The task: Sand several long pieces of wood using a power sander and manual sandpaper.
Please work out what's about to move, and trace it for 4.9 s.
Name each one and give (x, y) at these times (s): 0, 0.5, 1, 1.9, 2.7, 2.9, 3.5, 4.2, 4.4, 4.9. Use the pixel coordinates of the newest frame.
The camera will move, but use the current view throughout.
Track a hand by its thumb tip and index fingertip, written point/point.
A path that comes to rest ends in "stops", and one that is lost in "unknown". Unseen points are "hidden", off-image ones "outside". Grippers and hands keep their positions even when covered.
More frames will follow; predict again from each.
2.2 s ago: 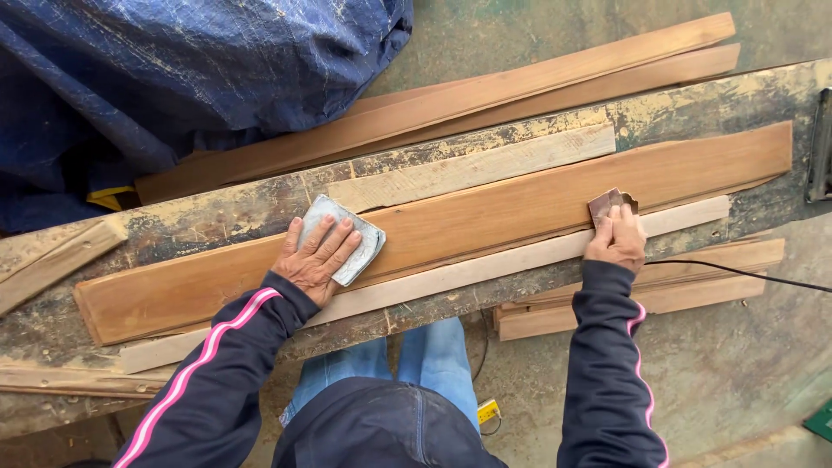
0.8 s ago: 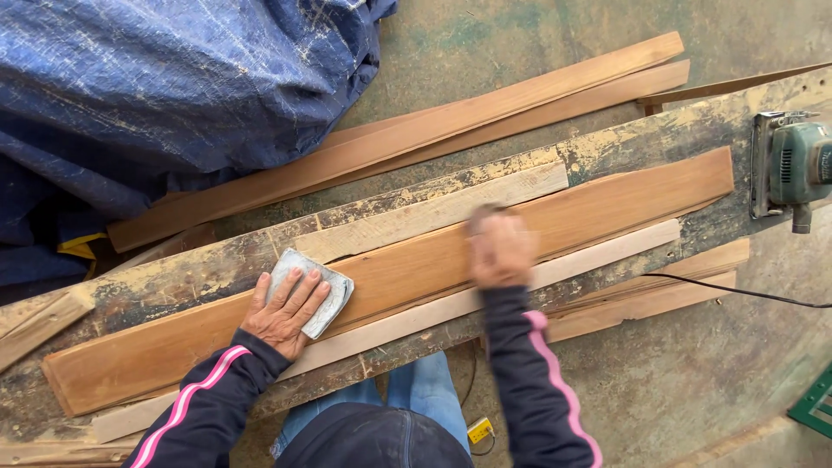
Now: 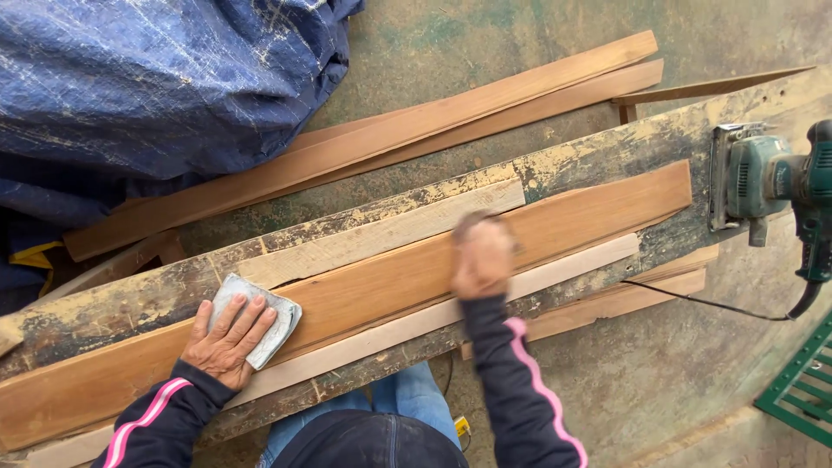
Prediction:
grey-white sanding pad: (256, 320) (255, 322) (253, 321) (251, 322) (533, 224) (511, 238) (441, 271) (425, 279) stops
folded brown sandpaper: (480, 231) (495, 237) (553, 201) (509, 228) (625, 200) (628, 200) (571, 215) (562, 215) (495, 242) (512, 229)
left hand: (258, 343)/(271, 309) (254, 346)/(270, 311) (253, 345)/(266, 310) (247, 345)/(266, 311) (518, 253)/(541, 218) (505, 263)/(528, 227) (434, 291)/(449, 258) (431, 298)/(435, 263) stops
right hand: (463, 246)/(479, 227) (483, 251)/(494, 229) (544, 209)/(549, 197) (511, 234)/(507, 222) (610, 212)/(627, 196) (609, 210)/(635, 191) (569, 231)/(571, 208) (557, 232)/(551, 208) (486, 259)/(482, 232) (516, 240)/(511, 218)

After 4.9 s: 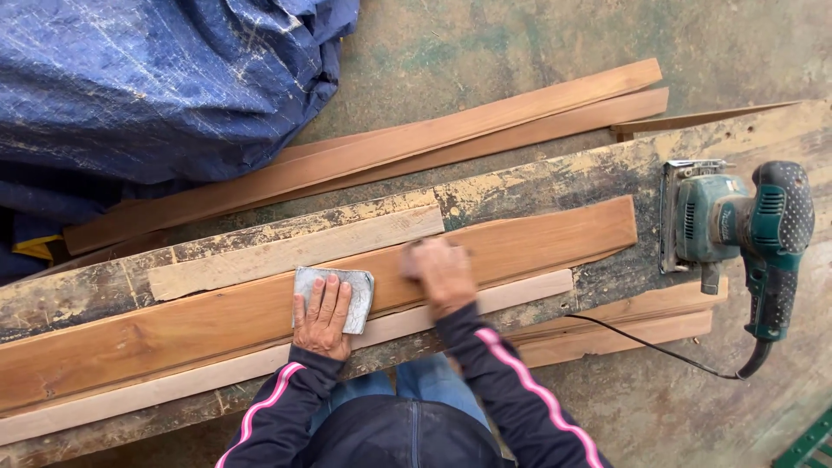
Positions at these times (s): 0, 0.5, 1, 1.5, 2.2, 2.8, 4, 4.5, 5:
grey-white sanding pad: (333, 299) (419, 280) (410, 277) (336, 308) (330, 304) (339, 306) (159, 334) stops
folded brown sandpaper: (424, 257) (583, 236) (586, 240) (578, 242) (537, 268) (466, 292) (396, 297) (384, 287) (368, 301)
left hand: (342, 319)/(344, 287) (413, 301)/(425, 268) (403, 295)/(419, 265) (337, 329)/(347, 296) (340, 326)/(342, 295) (350, 323)/(350, 293) (158, 360)/(166, 327) stops
right hand: (429, 270)/(422, 246) (579, 245)/(588, 224) (575, 247)/(584, 227) (550, 254)/(548, 240) (533, 279)/(541, 255) (473, 308)/(462, 291) (393, 305)/(390, 288) (382, 298)/(378, 274) (361, 313)/(357, 295)

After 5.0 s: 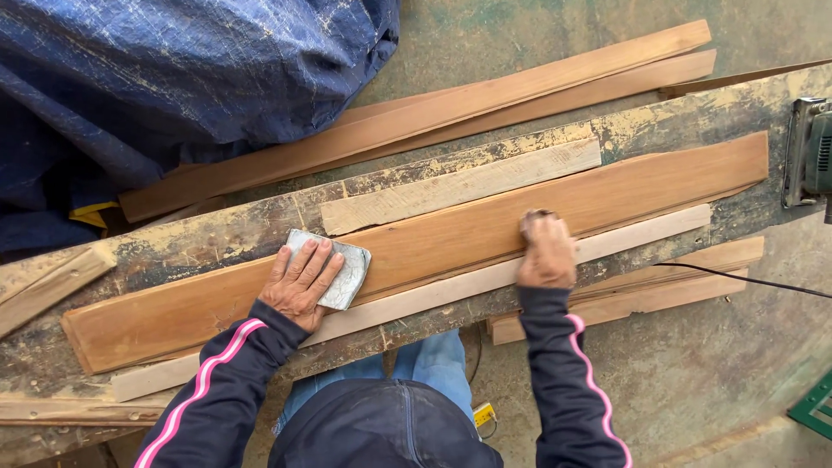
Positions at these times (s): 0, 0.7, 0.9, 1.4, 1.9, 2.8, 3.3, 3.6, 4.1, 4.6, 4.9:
grey-white sanding pad: (326, 269) (327, 268) (326, 268) (327, 268) (326, 267) (427, 254) (471, 235) (523, 222) (502, 217) (513, 223) (508, 235)
folded brown sandpaper: (539, 227) (451, 232) (479, 220) (518, 210) (536, 202) (596, 219) (632, 207) (641, 205) (636, 190) (658, 182) (657, 184)
left hand: (334, 295)/(339, 255) (333, 293)/(339, 254) (333, 295)/(338, 256) (332, 295)/(337, 256) (331, 295)/(337, 257) (419, 276)/(442, 242) (484, 256)/(490, 220) (513, 239)/(535, 206) (510, 237)/(513, 198) (512, 232)/(500, 194) (501, 226)/(480, 214)
right hand: (531, 241)/(527, 222) (448, 250)/(454, 224) (485, 232)/(482, 209) (512, 225)/(517, 202) (519, 217)/(528, 195) (594, 227)/(597, 209) (620, 216)/(634, 196) (629, 216)/(640, 194) (634, 201)/(634, 181) (644, 197)/(655, 175) (644, 200)/(655, 176)

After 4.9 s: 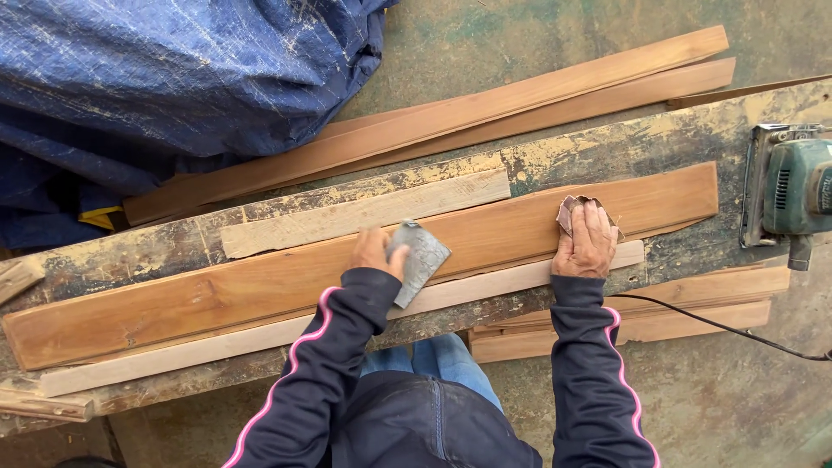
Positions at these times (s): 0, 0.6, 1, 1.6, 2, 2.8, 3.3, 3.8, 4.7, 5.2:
grey-white sanding pad: (413, 263) (438, 270) (378, 273) (309, 292) (308, 291) (512, 244) (612, 226) (637, 221) (636, 203) (401, 268)
folded brown sandpaper: (581, 216) (579, 216) (572, 221) (437, 270) (527, 245) (698, 210) (743, 223) (790, 297) (757, 280) (587, 222)
left hand: (407, 253)/(385, 240) (414, 284)/(426, 273) (366, 292)/(396, 263) (297, 300)/(327, 281) (296, 299)/(328, 278) (500, 259)/(531, 227) (595, 236)/(638, 215) (618, 234)/(662, 213) (614, 215)/(658, 194) (392, 278)/(421, 259)
right hand: (569, 232)/(578, 207) (565, 230)/(576, 207) (552, 229)/(566, 211) (431, 281)/(435, 260) (509, 247)/(524, 233) (681, 214)/(700, 199) (731, 235)/(747, 221) (795, 305)/(797, 294) (752, 287)/(766, 276) (574, 226)/(584, 206)

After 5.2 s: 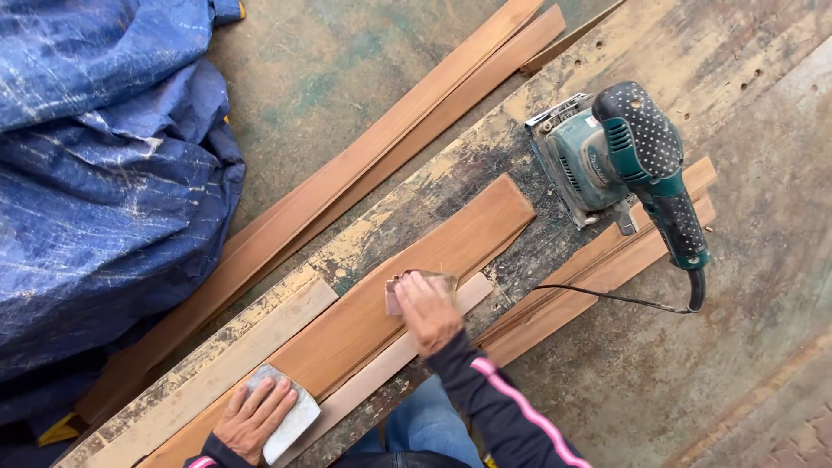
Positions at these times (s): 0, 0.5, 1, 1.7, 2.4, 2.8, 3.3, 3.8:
grey-white sanding pad: (277, 412) (275, 412) (279, 404) (277, 406) (280, 413) (282, 412) outside outside
folded brown sandpaper: (416, 292) (511, 201) (497, 200) (512, 198) (472, 240) (336, 357) outside outside
left hand: (274, 424)/(292, 393) (276, 424)/(287, 393) (277, 417)/(289, 387) (276, 420)/(290, 390) (273, 426)/(292, 391) (276, 427)/(289, 395) outside outside
right hand: (407, 301)/(405, 280) (497, 204)/(502, 187) (482, 203)/(483, 189) (492, 203)/(498, 186) (467, 248)/(466, 231) (332, 366)/(325, 345) outside/(226, 461) outside/(209, 466)

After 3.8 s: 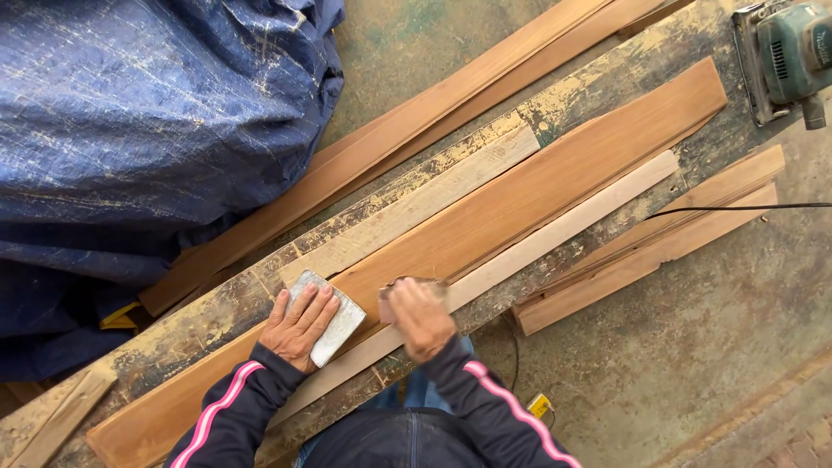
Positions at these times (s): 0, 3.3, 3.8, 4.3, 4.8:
grey-white sanding pad: (322, 317) (284, 325) (319, 317) (206, 393) (204, 393)
folded brown sandpaper: (410, 299) (622, 171) (472, 242) (319, 326) (358, 285)
left hand: (332, 333)/(334, 297) (295, 321)/(300, 310) (328, 330)/(330, 295) (221, 401)/(215, 370) (219, 405)/(212, 372)
right hand: (412, 300)/(408, 278) (617, 173)/(622, 159) (467, 255)/(465, 232) (314, 337)/(305, 312) (343, 299)/(341, 279)

